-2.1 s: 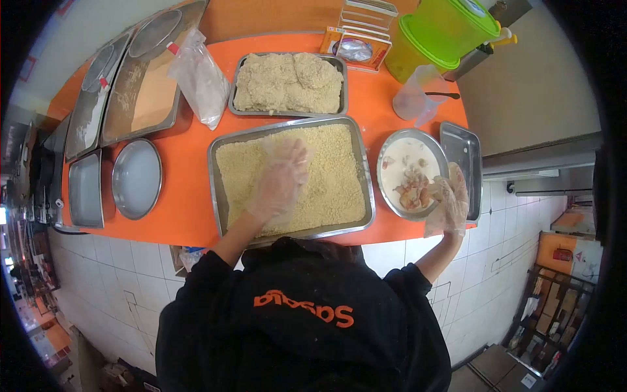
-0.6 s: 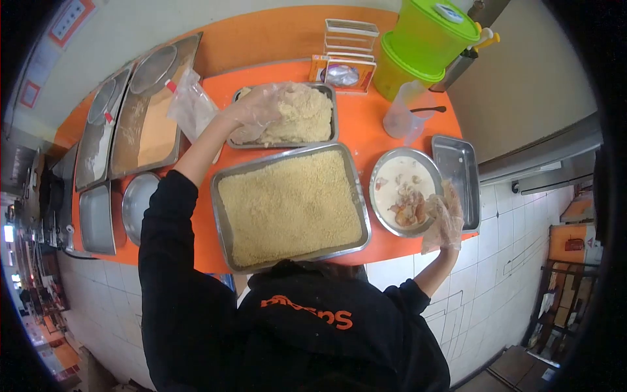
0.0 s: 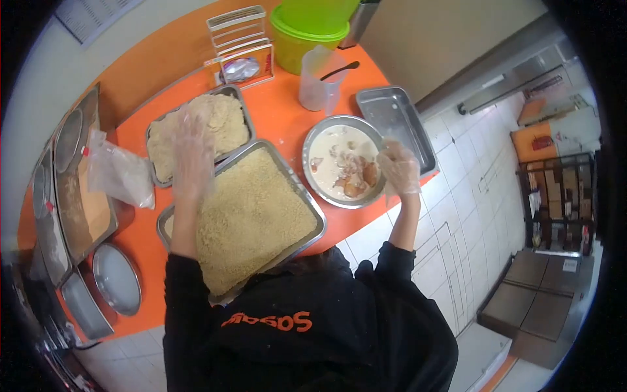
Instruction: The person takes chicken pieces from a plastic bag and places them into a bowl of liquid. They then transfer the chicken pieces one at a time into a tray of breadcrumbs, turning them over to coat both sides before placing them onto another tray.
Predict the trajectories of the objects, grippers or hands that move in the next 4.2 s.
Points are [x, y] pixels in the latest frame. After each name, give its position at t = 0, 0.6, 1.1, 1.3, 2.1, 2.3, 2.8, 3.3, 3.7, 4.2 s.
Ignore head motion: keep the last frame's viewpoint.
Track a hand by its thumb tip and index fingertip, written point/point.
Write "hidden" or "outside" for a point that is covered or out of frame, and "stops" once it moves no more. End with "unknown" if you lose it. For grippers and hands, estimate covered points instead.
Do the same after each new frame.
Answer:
chicken piece: [359, 169] [351, 162] [356, 154] [350, 162] [357, 161] [347, 170] [354, 163] [351, 167] [350, 171] [243, 249]
left hand: [214, 138]/[204, 113] [215, 228]/[207, 209] [224, 229]/[215, 209] [225, 229]/[206, 206] [224, 226]/[220, 207] [226, 227]/[222, 209] [223, 234]/[204, 213] [224, 234]/[216, 216] [219, 239]/[212, 222] [201, 266]/[189, 251]
right hand: [382, 158]/[384, 142] [351, 159]/[350, 149] [365, 143]/[372, 137] [346, 165]/[345, 158] [370, 141]/[374, 138] [346, 170]/[347, 164] [354, 151]/[359, 151] [354, 149]/[359, 149] [352, 164]/[358, 163] [248, 232]/[254, 225]

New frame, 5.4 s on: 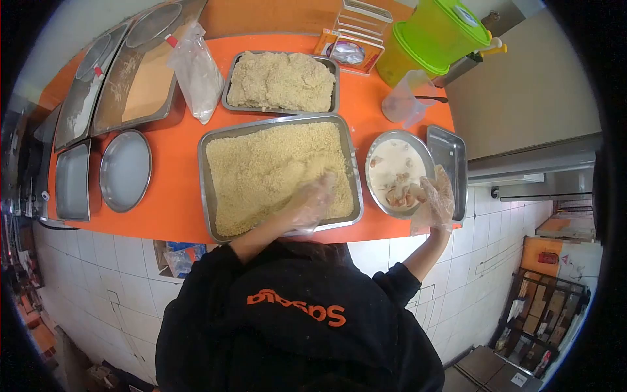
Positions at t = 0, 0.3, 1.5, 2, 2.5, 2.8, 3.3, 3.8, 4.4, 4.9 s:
chicken piece: hidden hidden hidden [293, 167] [292, 166] [291, 173] [283, 185] [289, 182] [281, 178] [275, 175]
left hand: [328, 202]/[328, 194] [260, 191]/[260, 168] [322, 184]/[322, 157] [320, 170]/[308, 144] [304, 171]/[313, 148] [286, 176]/[278, 145] [261, 186]/[255, 161] [297, 172]/[297, 146] [300, 178]/[309, 156] [283, 170]/[281, 146]

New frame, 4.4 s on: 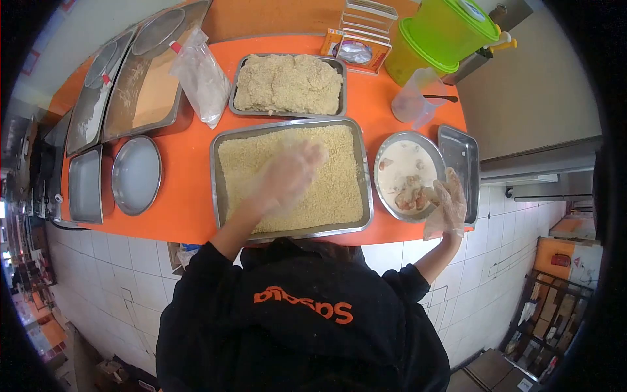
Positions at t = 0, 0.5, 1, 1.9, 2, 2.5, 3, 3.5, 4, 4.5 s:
chicken piece: [289, 182] [283, 179] [288, 189] [300, 75] [298, 76] [288, 82] stops
chicken piece: hidden hidden hidden hidden hidden [413, 190] [415, 188] [424, 185] stops
left hand: [307, 182]/[316, 160] [290, 174]/[287, 150] [290, 188]/[290, 165] [326, 60]/[331, 45] [331, 72]/[336, 51] [313, 136]/[312, 112] [268, 180]/[263, 155] [283, 181]/[279, 158] stops
right hand: [437, 185]/[449, 172] [437, 184]/[449, 169] [436, 187]/[447, 172] [443, 192]/[452, 180] [442, 190]/[450, 179] [419, 189]/[421, 179] [419, 182]/[416, 175] [438, 176]/[441, 173] [421, 193]/[426, 190] [431, 187]/[429, 176]

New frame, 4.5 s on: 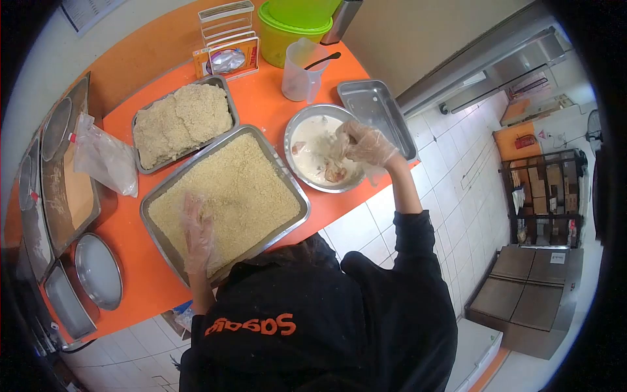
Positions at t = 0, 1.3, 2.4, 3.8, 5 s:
chicken piece: [340, 147] [336, 146] [336, 148] [331, 150] [212, 208]
left hand: [210, 215]/[201, 197] [216, 216]/[208, 199] [219, 215]/[213, 197] [217, 218]/[209, 198] [187, 266]/[175, 249]
right hand: [347, 149]/[342, 139] [346, 131]/[353, 135] [342, 133]/[348, 125] [324, 156]/[321, 149] [234, 177]/[229, 161]

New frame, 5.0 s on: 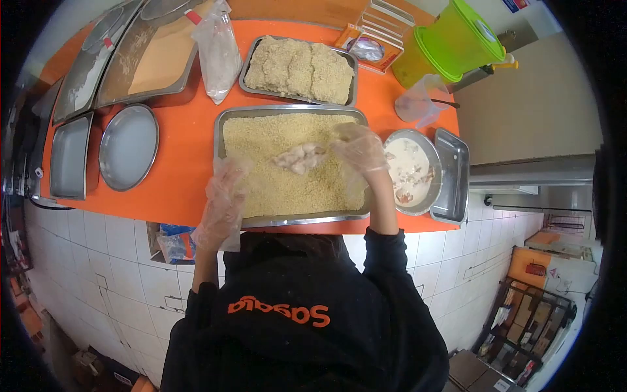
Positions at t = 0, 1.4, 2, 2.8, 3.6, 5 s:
left hand: [242, 194]/[242, 172] [331, 145]/[321, 144] [327, 165]/[332, 145] [283, 141]/[284, 131] [310, 166]/[298, 146] [320, 158]/[324, 142]
right hand: [337, 145]/[340, 129] [435, 173]/[453, 155] [434, 172]/[453, 154] [437, 173]/[456, 156] [436, 177]/[455, 159] [431, 179]/[448, 157]

